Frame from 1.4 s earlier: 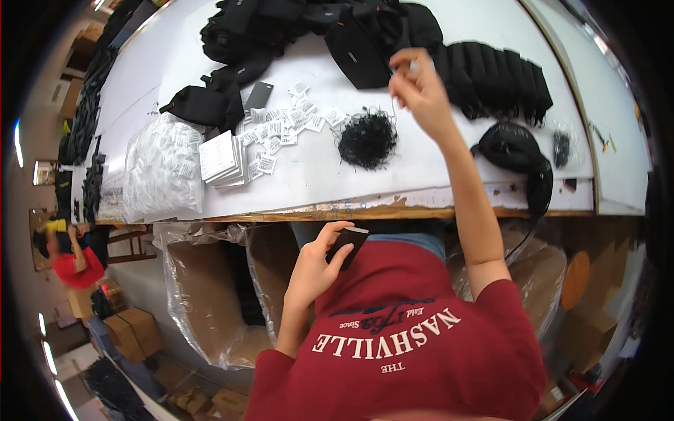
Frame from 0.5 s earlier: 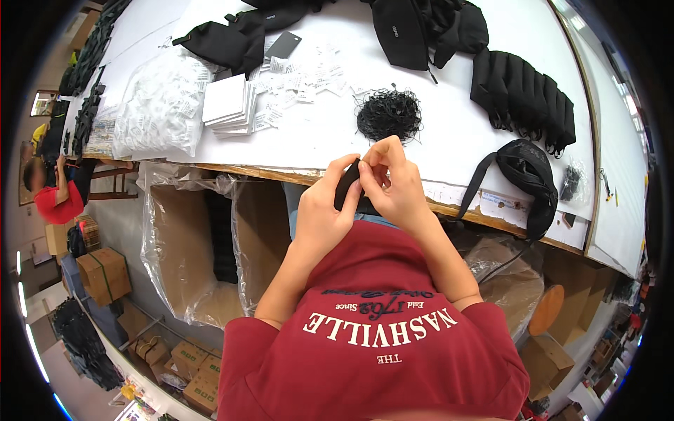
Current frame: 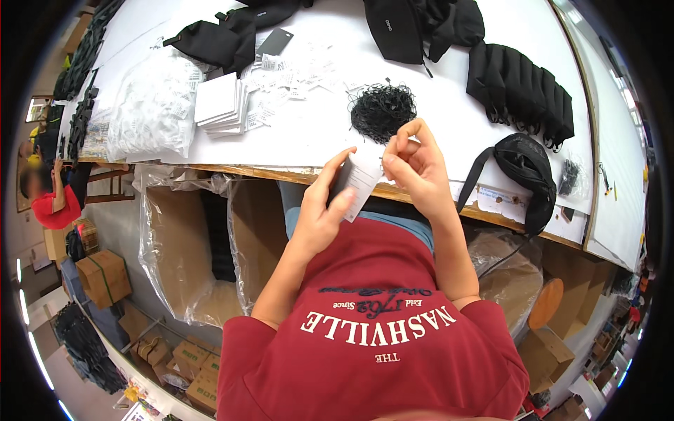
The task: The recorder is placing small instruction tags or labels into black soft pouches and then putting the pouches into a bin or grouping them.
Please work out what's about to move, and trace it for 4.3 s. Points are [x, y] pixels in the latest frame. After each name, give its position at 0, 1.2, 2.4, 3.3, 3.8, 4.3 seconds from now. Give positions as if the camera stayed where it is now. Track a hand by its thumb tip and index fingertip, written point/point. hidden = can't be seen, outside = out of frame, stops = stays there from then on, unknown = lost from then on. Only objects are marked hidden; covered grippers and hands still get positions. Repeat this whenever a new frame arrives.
black and white hang tag: [357, 186] [348, 213] [359, 206] [348, 199] [342, 220] [408, 159]
thin black tag string: [383, 160] [372, 196] [375, 173] [366, 182] [351, 195] hidden
left hand: [356, 189]/[352, 151] [361, 203]/[360, 199] [387, 229]/[359, 173] [358, 202]/[349, 195] [345, 192]/[346, 191] [410, 58]/[404, 49]
right hand: [387, 157]/[400, 148] [374, 198]/[385, 173] [384, 174]/[397, 159] [368, 186]/[374, 173] [358, 199]/[362, 193] [418, 163]/[414, 166]

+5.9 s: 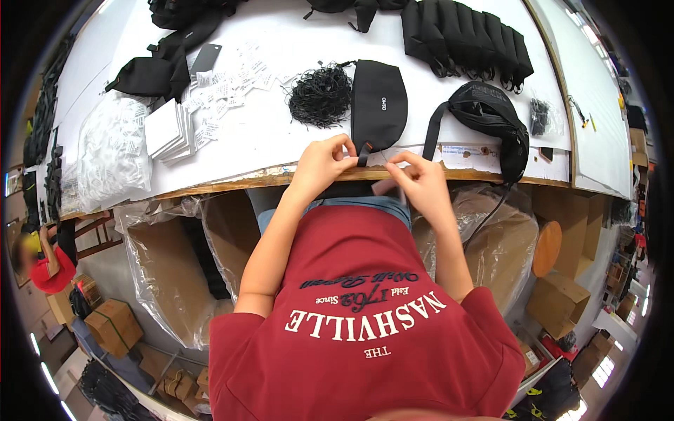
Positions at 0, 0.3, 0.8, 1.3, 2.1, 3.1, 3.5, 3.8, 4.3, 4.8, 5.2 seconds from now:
black and white hang tag: [384, 186] [365, 180] [373, 179] [365, 177] [368, 164] [369, 177] [370, 179] [375, 179] [382, 178] [371, 194] [362, 208]
black zippered pouch: [378, 105] [377, 106] [376, 104] [377, 107] [372, 106] [371, 113] [372, 113] [371, 114] [366, 112] [376, 135] [345, 164]
thin black tag string: [381, 163] [370, 159] [362, 157] [365, 158] [372, 160] [372, 180] [373, 184] [373, 184] hidden hidden hidden
left hand: [350, 157]/[344, 154] [359, 159]/[361, 153] [350, 146]/[351, 140] [356, 154]/[359, 153] [358, 165]/[357, 162] [363, 185]/[358, 184] [364, 189]/[359, 188] [366, 191]/[362, 189] [380, 205]/[376, 198] [373, 180]/[372, 152] [330, 181]/[341, 166]
right hand: [391, 169]/[393, 168] [375, 164]/[375, 159] [367, 159]/[367, 158] [369, 164]/[368, 163] [387, 154]/[385, 142] [377, 174]/[375, 160] [377, 173]/[374, 158] [375, 175]/[376, 161] [369, 125]/[373, 118] [398, 147]/[404, 146] [377, 173]/[384, 169]

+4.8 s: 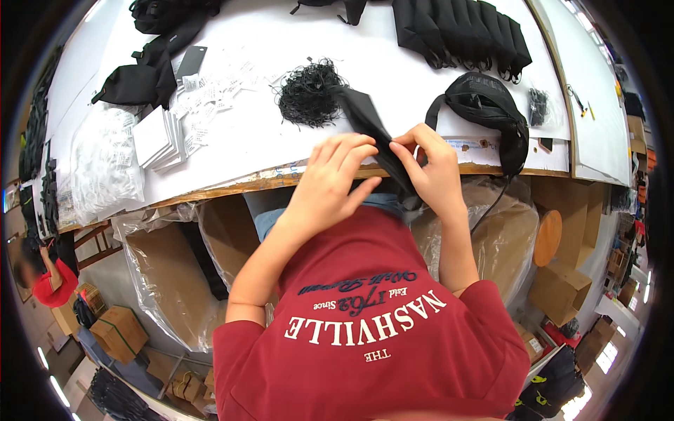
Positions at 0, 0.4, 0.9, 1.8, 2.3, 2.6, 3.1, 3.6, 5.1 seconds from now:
black and white hang tag: [372, 196] [362, 211] [368, 213] [364, 194] [414, 192] [421, 114] [331, 153] [371, 104] hidden
black zippered pouch: [375, 133] [344, 165] [345, 170] [312, 193] [288, 207] [311, 250] [304, 253] [306, 222] [274, 130]
thin black tag string: hidden hidden hidden hidden [367, 179] [373, 164] [374, 154] [375, 145] hidden
left hand: [373, 180]/[371, 151] [329, 182]/[340, 168] [330, 183]/[341, 169] [296, 219]/[287, 208] [279, 218]/[284, 216] [305, 263]/[308, 258] [307, 263]/[306, 258] [289, 230]/[282, 221] [262, 152]/[267, 125]
right hand: [399, 145]/[405, 144] [377, 175]/[384, 171] [374, 178]/[378, 174] [356, 173]/[339, 159] [404, 193]/[383, 152] [476, 138]/[408, 118] [338, 147]/[324, 172] [372, 103]/[370, 118] [312, 161]/[314, 146]

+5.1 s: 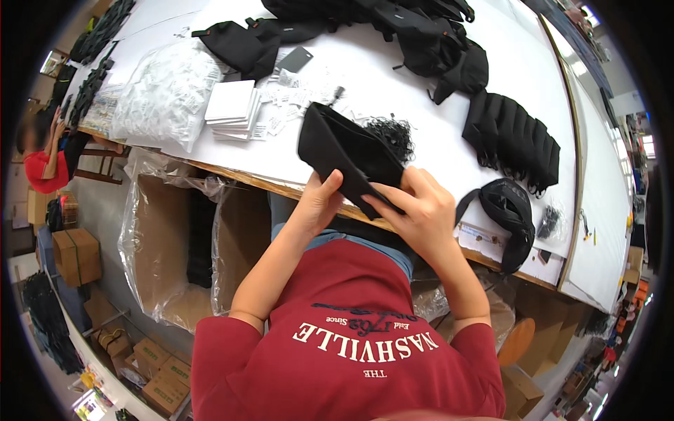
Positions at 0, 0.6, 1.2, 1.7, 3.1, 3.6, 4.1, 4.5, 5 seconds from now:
black zippered pouch: [350, 158] [380, 193] [340, 157] [375, 170] [397, 198] [490, 168] [552, 170] [558, 172] [558, 172]
left hand: [337, 170]/[342, 151] [381, 199]/[380, 161] [334, 141]/[343, 137] [324, 160]/[313, 136] [304, 167]/[331, 150] [316, 179]/[321, 168] [292, 165]/[293, 155] [237, 103]/[223, 89] [232, 100]/[228, 97]
right hand: [375, 198]/[383, 186] [428, 162]/[434, 144] [381, 215]/[381, 207] [400, 207]/[406, 173] [426, 243]/[443, 219] [514, 194]/[517, 184] [550, 179]/[551, 176] [530, 169]/[535, 158] [413, 130]/[417, 128]

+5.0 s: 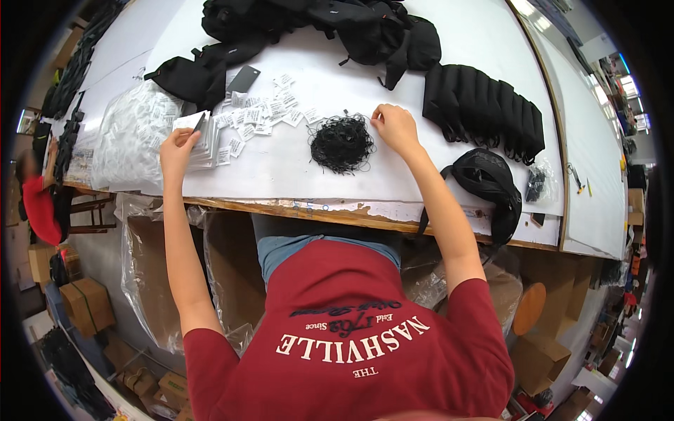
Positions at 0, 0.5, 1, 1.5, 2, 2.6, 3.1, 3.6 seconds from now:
black and white hang tag: [192, 125] [292, 248] [302, 283] [298, 294] [288, 237] [295, 208] [290, 202] [304, 202]
thin black tag string: [368, 123] [367, 99] [359, 101] [369, 145] [320, 187] [321, 181] [327, 185] [336, 181]
left hand: [194, 133]/[190, 130] [277, 245]/[277, 236] [305, 290]/[312, 278] [307, 284]/[301, 278] [288, 236]/[286, 217] [305, 208]/[302, 183] [282, 194]/[286, 175] [298, 196]/[299, 182]
right hand: [373, 119]/[376, 117] [382, 60]/[385, 58] [361, 59]/[360, 52] [381, 131]/[382, 109] [323, 194]/[325, 163] [322, 185]/[332, 166] [332, 184]/[340, 165] [340, 181]/[348, 165]

